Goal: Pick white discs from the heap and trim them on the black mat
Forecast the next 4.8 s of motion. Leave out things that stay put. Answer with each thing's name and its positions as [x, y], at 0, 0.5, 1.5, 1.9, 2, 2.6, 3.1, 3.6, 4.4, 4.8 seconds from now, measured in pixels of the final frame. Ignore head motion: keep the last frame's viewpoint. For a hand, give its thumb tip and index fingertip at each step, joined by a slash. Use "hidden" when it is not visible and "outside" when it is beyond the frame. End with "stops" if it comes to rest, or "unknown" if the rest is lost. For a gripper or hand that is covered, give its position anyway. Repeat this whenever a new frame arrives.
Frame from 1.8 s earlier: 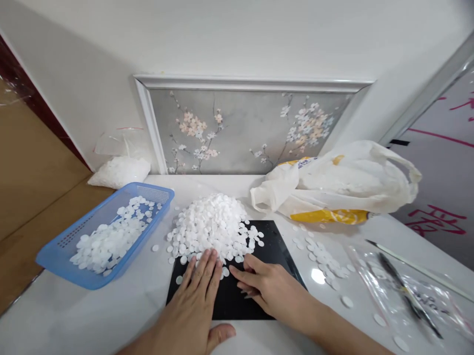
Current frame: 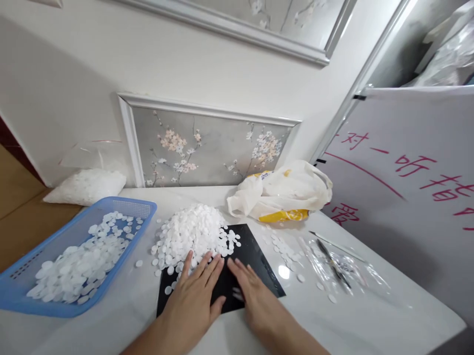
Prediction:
metal thread snips: [238, 294] [231, 306] [256, 269] [274, 267] [247, 295] [290, 288] [277, 275] [271, 269] [261, 260] [264, 258]
left hand: [223, 293]/[229, 260] [222, 294]/[228, 262] [222, 294]/[228, 260] [215, 276]/[221, 246] [206, 264]/[214, 238] [183, 247]/[192, 231] [197, 248]/[189, 223] [212, 272]/[210, 246] [233, 301]/[234, 253] [218, 249]/[215, 271]
right hand: [256, 286]/[237, 253] [250, 292]/[229, 260] [269, 271]/[252, 240] [272, 274]/[256, 244] [267, 278]/[246, 251] [292, 302]/[269, 269] [281, 271]/[262, 259] [212, 267]/[204, 252] [255, 274]/[245, 259] [254, 263]/[255, 267]

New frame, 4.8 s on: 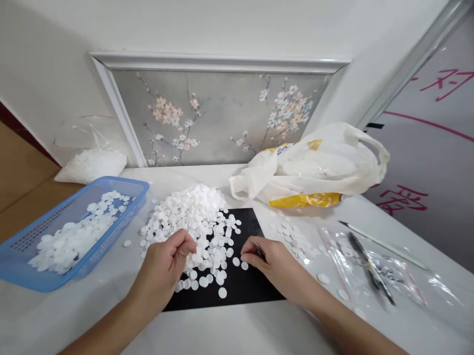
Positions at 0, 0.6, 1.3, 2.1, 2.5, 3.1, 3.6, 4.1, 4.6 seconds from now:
metal thread snips: [258, 251] [259, 262] [251, 262] [231, 269] [227, 274] [227, 278] [226, 279] stops
white disc: [244, 265] [242, 275] [226, 274] [217, 273] [217, 274] [219, 278] [219, 281] stops
left hand: [193, 241]/[190, 265] [198, 267]/[208, 276] [229, 282]/[226, 269] [222, 267]/[225, 271] [224, 273]/[225, 277] [227, 277]/[230, 283] [225, 280]/[230, 288] stops
right hand: [245, 256]/[245, 260] [245, 269]/[246, 273] [224, 263]/[234, 277] [238, 271]/[221, 250] [236, 280]/[218, 261] [238, 284]/[217, 262] [238, 285]/[217, 266] [240, 286]/[221, 268] [238, 289]/[217, 268]

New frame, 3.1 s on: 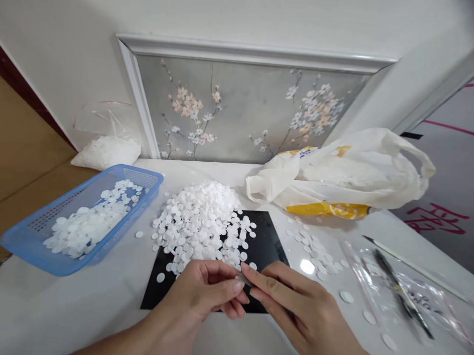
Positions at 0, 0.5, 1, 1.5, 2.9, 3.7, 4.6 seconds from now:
metal thread snips: [248, 282] [248, 283] [250, 285] [247, 286] [297, 228] [280, 258] [267, 260]
white disc: [239, 281] [240, 284] [240, 286] [239, 287] [239, 284] [231, 271] hidden
white disc: [253, 266] [253, 266] [253, 266] [253, 266] [253, 266] [253, 266] [248, 275]
left hand: [250, 282]/[251, 287] [248, 284]/[251, 294] [247, 287]/[249, 296] [245, 285]/[249, 292] [246, 283]/[248, 287] [236, 261]/[234, 277] [236, 259]/[245, 271]
right hand: [260, 290]/[238, 263] [261, 291]/[237, 268] [263, 293]/[242, 271] [260, 295]/[238, 270] [298, 238]/[285, 222] [272, 258]/[272, 267] [251, 264]/[257, 283]

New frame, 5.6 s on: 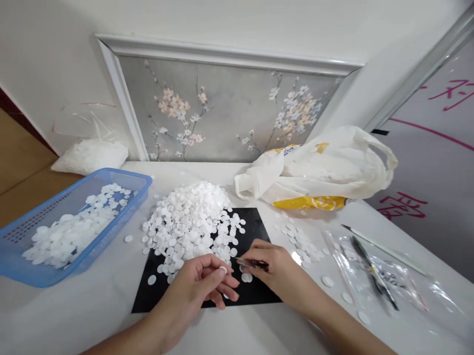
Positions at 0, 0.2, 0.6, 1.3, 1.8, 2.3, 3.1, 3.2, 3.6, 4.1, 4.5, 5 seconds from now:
metal thread snips: [253, 263] [253, 262] [252, 253] [255, 268] [254, 255] [255, 264] [263, 259] [266, 256] [256, 269] [254, 264] [260, 266] [260, 267]
white disc: [223, 270] [223, 268] [217, 283] [218, 287] [219, 290] [217, 287] [215, 287] [215, 287] hidden hidden hidden hidden
white disc: hidden [242, 276] [236, 268] [227, 274] [225, 292] [223, 288] [221, 289] [222, 288] hidden hidden hidden hidden
white disc: hidden hidden hidden [245, 280] [239, 270] [232, 279] [227, 290] [227, 289] [224, 289] hidden hidden hidden
white disc: hidden hidden hidden hidden hidden [246, 281] [246, 281] [246, 281] [248, 282] [232, 275] stops
left hand: [230, 264]/[231, 275] [223, 260]/[230, 267] [225, 256]/[232, 279] [234, 272]/[225, 279] [225, 259]/[240, 276] [224, 258]/[236, 268] [223, 257]/[236, 271] [222, 256]/[234, 270] [229, 265]/[232, 269] [239, 280]/[234, 275] [237, 276]/[227, 286] [236, 274]/[231, 269]
right hand: [245, 264]/[242, 273] [249, 264]/[250, 269] [238, 264]/[246, 269] [251, 277]/[250, 278] [237, 263]/[244, 271] [242, 267]/[234, 266] [246, 265]/[244, 270] [251, 262]/[250, 266] [253, 280]/[251, 280] [230, 274]/[243, 277] [233, 275]/[237, 272] [239, 261]/[235, 260]

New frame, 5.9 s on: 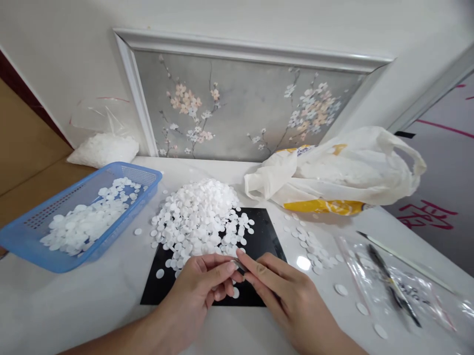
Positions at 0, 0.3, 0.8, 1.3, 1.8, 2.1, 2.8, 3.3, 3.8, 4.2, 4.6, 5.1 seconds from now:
metal thread snips: [244, 270] [244, 270] [242, 272] [244, 273] [285, 259] [291, 245] [304, 240] [275, 279] [271, 279] [269, 274] [271, 265] [327, 226]
white disc: [235, 264] [234, 264] [235, 265] [235, 267] [236, 272] [249, 294] [245, 284] [237, 274] [240, 273] [241, 268] [242, 269] hidden
left hand: [239, 261]/[243, 268] [240, 262]/[243, 271] [241, 265]/[244, 275] [240, 264]/[243, 276] [242, 273]/[247, 273] [247, 292]/[257, 293] [245, 285]/[253, 286] [246, 270]/[250, 269] [221, 249]/[239, 255] [208, 238]/[246, 252] [207, 238]/[244, 249] [199, 235]/[206, 231]
right hand: [255, 275]/[235, 251] [254, 276]/[233, 252] [253, 277]/[233, 254] [253, 279]/[233, 257] [260, 259]/[252, 237] [270, 241]/[265, 237] [279, 236]/[285, 247] [245, 273]/[247, 281] [253, 271]/[253, 284] [254, 267]/[253, 281] [249, 262]/[242, 265] [314, 225]/[306, 225]

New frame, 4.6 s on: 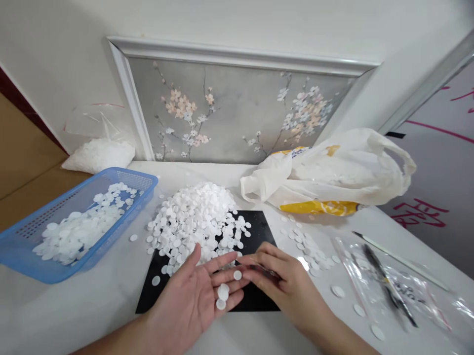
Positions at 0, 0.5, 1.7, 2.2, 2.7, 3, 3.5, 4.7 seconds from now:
metal thread snips: [265, 271] [321, 229] hidden [299, 260] stops
left hand: [203, 244]/[240, 254] [194, 241]/[201, 236] [210, 270]/[224, 256] [217, 261]/[222, 260] [230, 263]/[232, 269] [227, 259]/[222, 269] [226, 263]/[225, 258] [224, 261]/[224, 263]
right hand: [246, 268]/[239, 270] [310, 227]/[302, 228] [254, 247]/[249, 249] [247, 258]/[246, 260] [230, 259]/[240, 263] [239, 249]/[250, 257] [246, 269]/[240, 268] [277, 233]/[270, 234]

